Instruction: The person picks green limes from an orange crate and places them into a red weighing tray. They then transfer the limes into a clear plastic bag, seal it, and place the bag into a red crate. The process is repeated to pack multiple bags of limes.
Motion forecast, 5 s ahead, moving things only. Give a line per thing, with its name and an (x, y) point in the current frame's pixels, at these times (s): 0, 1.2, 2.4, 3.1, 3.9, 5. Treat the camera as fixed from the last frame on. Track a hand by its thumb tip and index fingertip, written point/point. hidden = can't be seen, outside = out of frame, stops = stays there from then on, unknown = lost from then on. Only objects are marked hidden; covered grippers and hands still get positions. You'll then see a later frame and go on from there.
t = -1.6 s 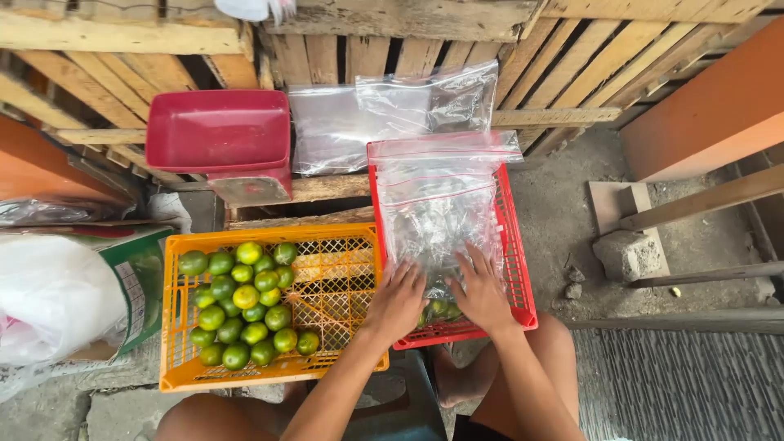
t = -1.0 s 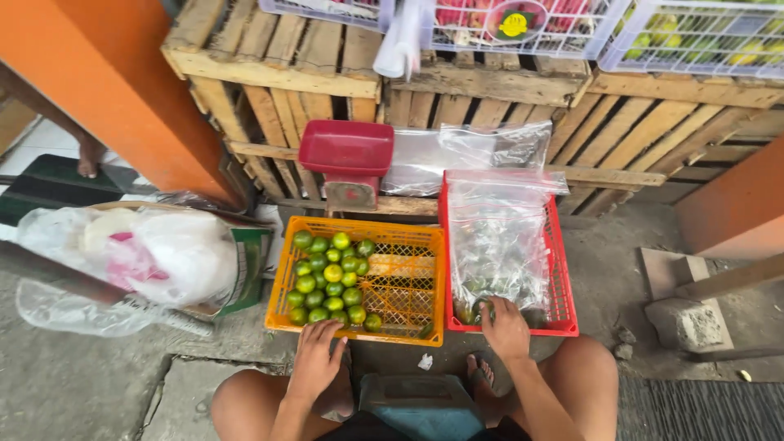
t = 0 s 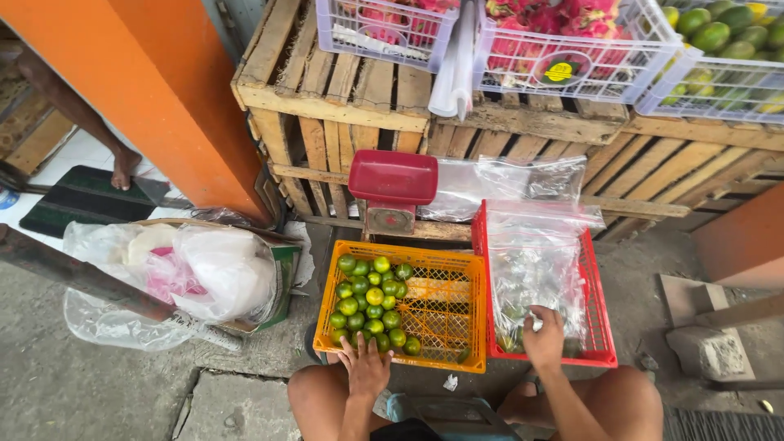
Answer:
yellow-green lime: hidden (388, 169) (373, 181) (393, 179) (406, 189) (406, 189)
green lime: (413, 347) (413, 347) (413, 347) (413, 347) (413, 347) (397, 175)
left hand: (392, 352)/(372, 338) (399, 329)/(373, 308) (395, 333)/(369, 315) stops
right hand: (530, 318)/(530, 307) (381, 180)/(384, 163) (369, 191)/(369, 174) (392, 189)/(387, 172) (423, 268)/(418, 261) (391, 188)/(401, 172)

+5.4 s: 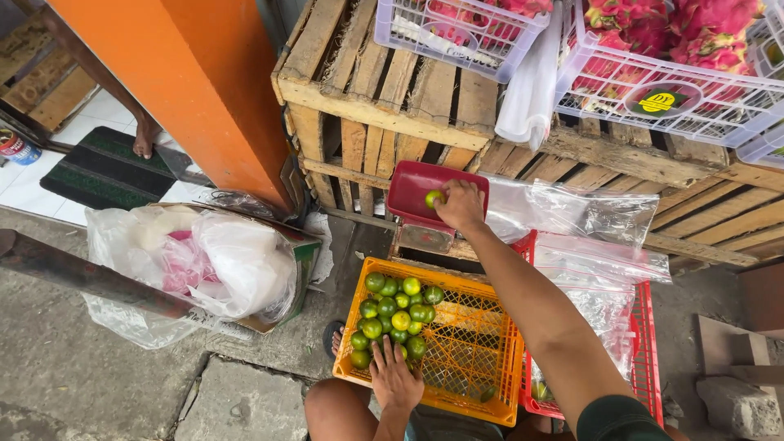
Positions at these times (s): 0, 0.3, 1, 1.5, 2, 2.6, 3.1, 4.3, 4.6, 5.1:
green lime: (415, 347) (415, 347) (415, 347) (415, 347) (416, 346) (430, 322) (458, 194) (466, 196) stops
dark green lime: (432, 294) (432, 294) (432, 294) (432, 294) (432, 294) (432, 294) (432, 294) (430, 284) (442, 190) (447, 188)
right hand: (436, 199)/(442, 191) (450, 263)/(450, 257) (443, 381)/(442, 379) (445, 383)/(442, 383) (416, 357)/(425, 341) (429, 328)/(433, 317) (471, 194)/(472, 186) (422, 295)/(425, 275) (433, 201)/(438, 180) (482, 249)/(479, 243)

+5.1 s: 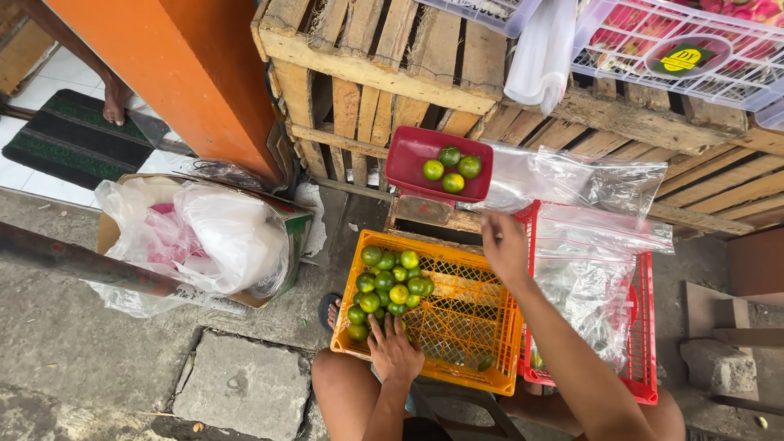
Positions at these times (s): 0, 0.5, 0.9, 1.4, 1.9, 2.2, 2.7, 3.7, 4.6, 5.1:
green lime: (416, 285) (416, 287) (416, 283) (455, 171) (430, 163) stops
green lime: hidden hidden hidden hidden hidden hidden (416, 319) (433, 172) stops
right hand: (485, 221)/(482, 215) (411, 308)/(416, 275) (411, 302)/(409, 291) (442, 182)/(451, 158) (466, 258)/(461, 248) (425, 319)/(424, 292) (425, 332)/(413, 308) (430, 177)/(428, 163) (444, 361)/(442, 365) (450, 363)/(448, 369)

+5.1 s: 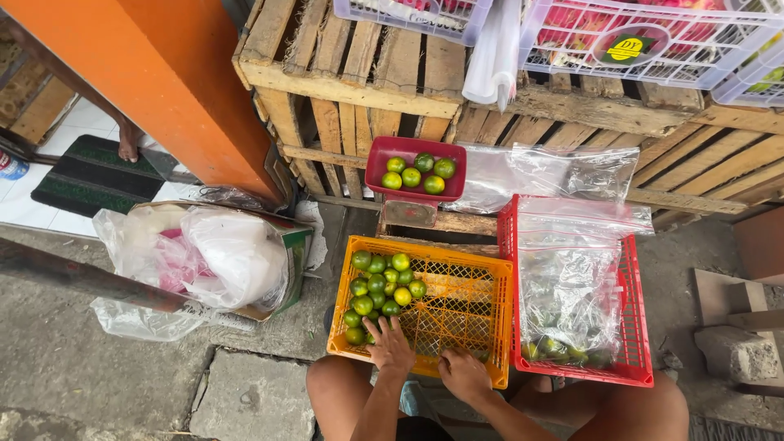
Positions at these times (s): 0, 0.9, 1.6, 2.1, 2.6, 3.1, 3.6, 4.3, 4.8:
green lime: hidden hidden (447, 320) (432, 175) (423, 172) stops
left hand: (412, 352)/(391, 316) (397, 287)/(397, 271) (439, 314)/(424, 296) (397, 330)/(391, 318) (396, 333)/(387, 321) stops
right hand: (442, 360)/(442, 366) (441, 358)/(440, 366) (447, 293)/(433, 301) (433, 182)/(427, 179) (472, 319)/(465, 309) (454, 359)/(452, 362) (459, 361)/(454, 363) (472, 291)/(463, 286) (480, 235)/(480, 214)

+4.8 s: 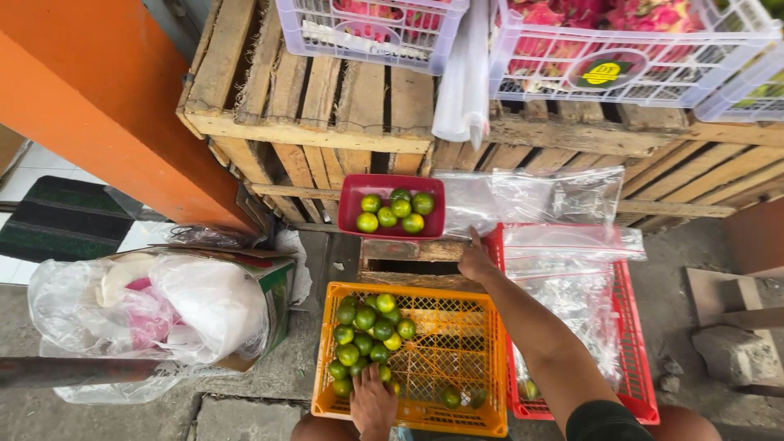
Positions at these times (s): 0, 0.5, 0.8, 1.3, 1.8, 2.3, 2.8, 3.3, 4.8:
clear plastic zip bag: (496, 200) (496, 200) (496, 200) (500, 201) (517, 302) (472, 399) (490, 363) (503, 402) (480, 405)
left hand: (387, 383)/(376, 364) (386, 386)/(375, 368) (385, 385)/(376, 367) (385, 384)/(375, 368) (409, 373)/(396, 357) (403, 365)/(403, 337) (490, 429)/(549, 408) outside/(508, 413) (451, 424)/(450, 421)
right hand: (466, 266)/(464, 242) (469, 214)/(470, 204) (461, 264)/(459, 244) (482, 197)/(481, 183) (506, 388)/(501, 385) outside outside/(541, 387) (520, 410)/(509, 402) (525, 404)/(518, 396)

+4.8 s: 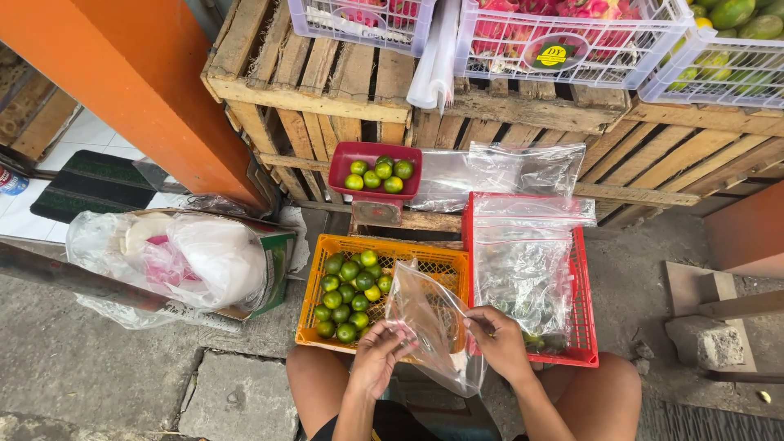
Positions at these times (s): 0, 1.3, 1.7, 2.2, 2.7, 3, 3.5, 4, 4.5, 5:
clear plastic zip bag: (431, 325) (422, 309) (427, 309) (427, 326) (428, 332) (430, 326) (434, 320) (432, 324) stops
left hand: (404, 333)/(403, 331) (356, 332)/(355, 320) (361, 332)/(362, 324) (367, 331)/(368, 331) (369, 334)/(365, 334) (354, 329)/(356, 326) (364, 341)/(362, 320) (355, 335)/(355, 325) (363, 336)/(359, 327) (357, 334)/(362, 327)
right hand: (467, 322)/(463, 316) (495, 321)/(499, 315) (508, 314)/(507, 301) (491, 315)/(490, 312) (495, 311)/(495, 313) (507, 303)/(503, 306) (510, 312)/(505, 300) (507, 324)/(499, 305) (496, 333)/(487, 311) (502, 323)/(498, 305)

